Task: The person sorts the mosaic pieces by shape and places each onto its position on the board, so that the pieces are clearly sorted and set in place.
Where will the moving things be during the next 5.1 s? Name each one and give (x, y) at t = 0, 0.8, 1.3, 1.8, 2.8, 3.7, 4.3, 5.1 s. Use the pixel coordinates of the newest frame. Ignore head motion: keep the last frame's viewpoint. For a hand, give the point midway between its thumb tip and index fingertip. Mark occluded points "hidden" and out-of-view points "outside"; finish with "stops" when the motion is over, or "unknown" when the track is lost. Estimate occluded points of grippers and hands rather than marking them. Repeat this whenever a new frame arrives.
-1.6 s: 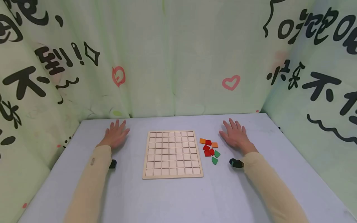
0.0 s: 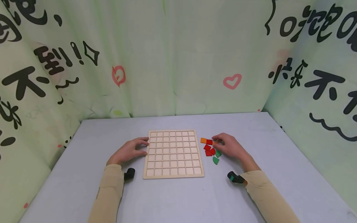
red square tile: (209, 142) (209, 141) (206, 136) (193, 135) (167, 144) stops
right hand: (217, 141) (213, 141) (209, 136) (196, 135) (171, 143) stops

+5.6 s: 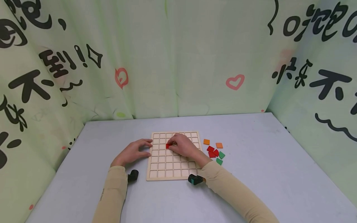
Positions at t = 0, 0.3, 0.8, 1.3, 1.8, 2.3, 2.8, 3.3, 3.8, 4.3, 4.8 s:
orange square tile: (219, 146) (219, 146) (219, 146) (219, 146) (219, 146) (219, 145) (219, 145) (220, 144) (217, 141) (199, 141) (186, 143)
right hand: (174, 145) (174, 143) (186, 142) (211, 140) (224, 142) (221, 145) (222, 144) (222, 143) (219, 140) (202, 140) (189, 142)

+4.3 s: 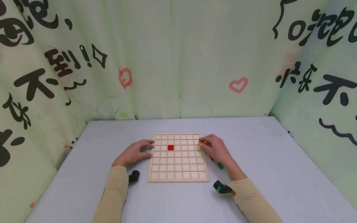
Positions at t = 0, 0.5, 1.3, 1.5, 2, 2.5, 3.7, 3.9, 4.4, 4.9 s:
orange square tile: (201, 143) (188, 144) (180, 147) stops
right hand: (204, 142) (191, 144) (183, 145) (182, 146) (181, 146) (182, 146) (184, 145) (185, 145) (201, 141) (213, 140)

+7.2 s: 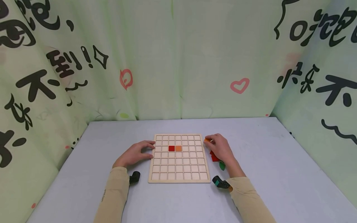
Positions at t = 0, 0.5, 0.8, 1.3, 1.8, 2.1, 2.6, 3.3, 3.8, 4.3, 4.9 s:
yellow-orange square tile: (208, 140) (198, 141) (190, 146) (185, 148) stops
right hand: (209, 139) (201, 141) (194, 145) (190, 147) (189, 147) (190, 147) (190, 147) (191, 146) (200, 143) (214, 145) (220, 148)

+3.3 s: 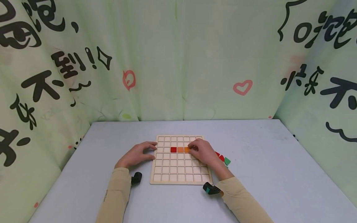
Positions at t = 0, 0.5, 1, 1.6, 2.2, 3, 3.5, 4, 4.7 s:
right hand: (193, 148) (202, 145) (217, 147) (222, 150) (220, 152) (219, 152) (219, 153) (219, 152) (218, 147)

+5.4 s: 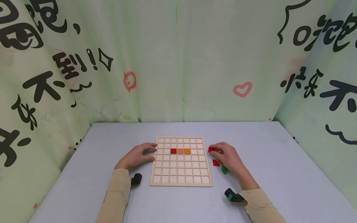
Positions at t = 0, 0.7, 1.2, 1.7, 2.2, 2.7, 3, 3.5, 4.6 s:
red square tile: (211, 150) (202, 147) (198, 150) (195, 151) stops
right hand: (214, 149) (206, 146) (201, 149) (199, 150) (198, 150) (200, 150) (199, 150) (199, 150) (202, 149)

